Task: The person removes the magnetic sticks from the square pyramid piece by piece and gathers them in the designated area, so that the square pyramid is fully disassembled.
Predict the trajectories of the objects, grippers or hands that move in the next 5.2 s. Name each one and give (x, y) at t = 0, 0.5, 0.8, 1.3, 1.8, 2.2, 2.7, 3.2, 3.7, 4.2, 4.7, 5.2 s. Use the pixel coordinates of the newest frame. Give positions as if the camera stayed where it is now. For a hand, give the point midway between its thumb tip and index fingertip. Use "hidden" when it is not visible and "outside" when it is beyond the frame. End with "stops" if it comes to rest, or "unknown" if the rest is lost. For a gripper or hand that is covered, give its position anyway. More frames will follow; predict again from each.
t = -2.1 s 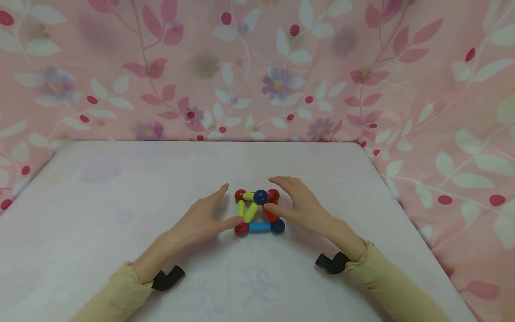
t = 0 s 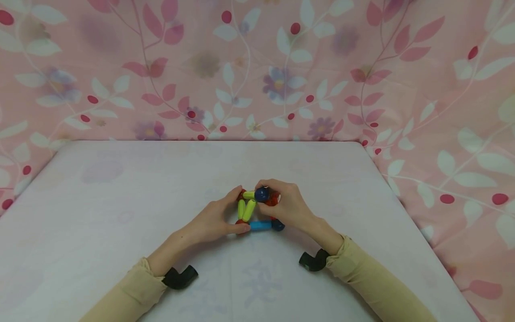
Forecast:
dark blue magnetic ball: (262, 194) (265, 193) (270, 192) (281, 191) (286, 188) (287, 188) (290, 185) (294, 178) (298, 171) (303, 165) (306, 160) (306, 159)
red magnetic stick: (273, 202) (274, 208) (275, 210) (280, 208) stops
right hand: (255, 198) (259, 197) (265, 196) (279, 193) (282, 191) (283, 191) (286, 188) (290, 180) (295, 172) (300, 165) (303, 159) (304, 158)

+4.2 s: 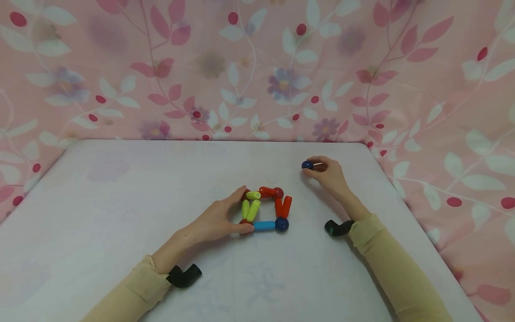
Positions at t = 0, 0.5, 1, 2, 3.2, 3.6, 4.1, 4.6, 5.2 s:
right hand: (304, 166) (307, 160) (308, 159) (309, 159) (289, 188) (281, 203) (280, 207) (284, 211) (287, 214)

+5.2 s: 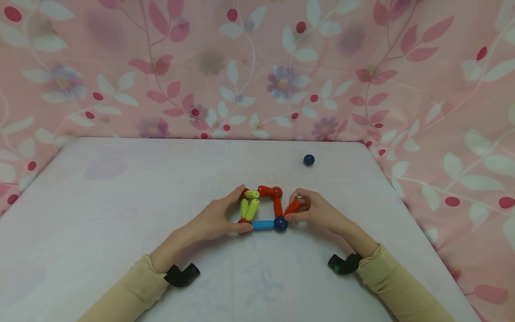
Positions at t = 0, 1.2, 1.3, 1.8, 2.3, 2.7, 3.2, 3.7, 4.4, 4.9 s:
red magnetic stick: (293, 207) (295, 209) (295, 209) (296, 206) (301, 180) (306, 169) (311, 169) stops
right hand: (285, 213) (284, 217) (285, 217) (287, 212) (291, 183) (297, 171) (306, 168) (314, 167) (317, 169) (318, 170)

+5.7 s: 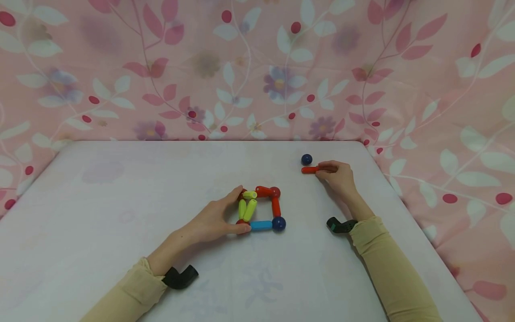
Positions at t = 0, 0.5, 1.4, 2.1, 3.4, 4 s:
right hand: (316, 169) (317, 169) (318, 169) (290, 166) (264, 193) (264, 194)

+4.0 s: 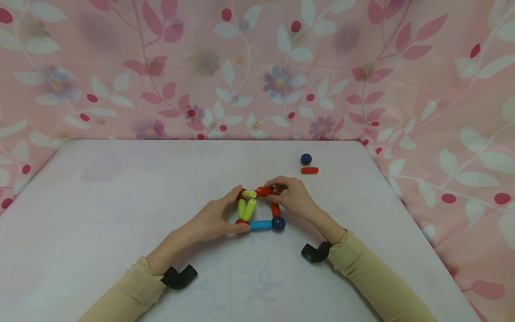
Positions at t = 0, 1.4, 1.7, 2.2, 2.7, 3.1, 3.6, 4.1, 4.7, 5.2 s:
red magnetic stick: (264, 191) (288, 189) (289, 189) (289, 189) (290, 189) (290, 189) (299, 180) (307, 171) (317, 165) (326, 168)
right hand: (263, 193) (278, 192) (278, 192) (278, 192) (278, 192) (279, 191) (289, 180) (303, 170) (317, 164) (320, 167)

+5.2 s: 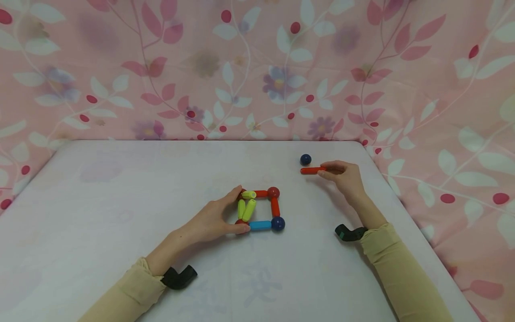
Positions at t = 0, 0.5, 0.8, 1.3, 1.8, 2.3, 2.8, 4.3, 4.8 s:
red magnetic stick: (325, 168) (314, 179) stops
right hand: (319, 168) (318, 176) (317, 176) (318, 177) (318, 177) (317, 178) (318, 175) (248, 194) (255, 188)

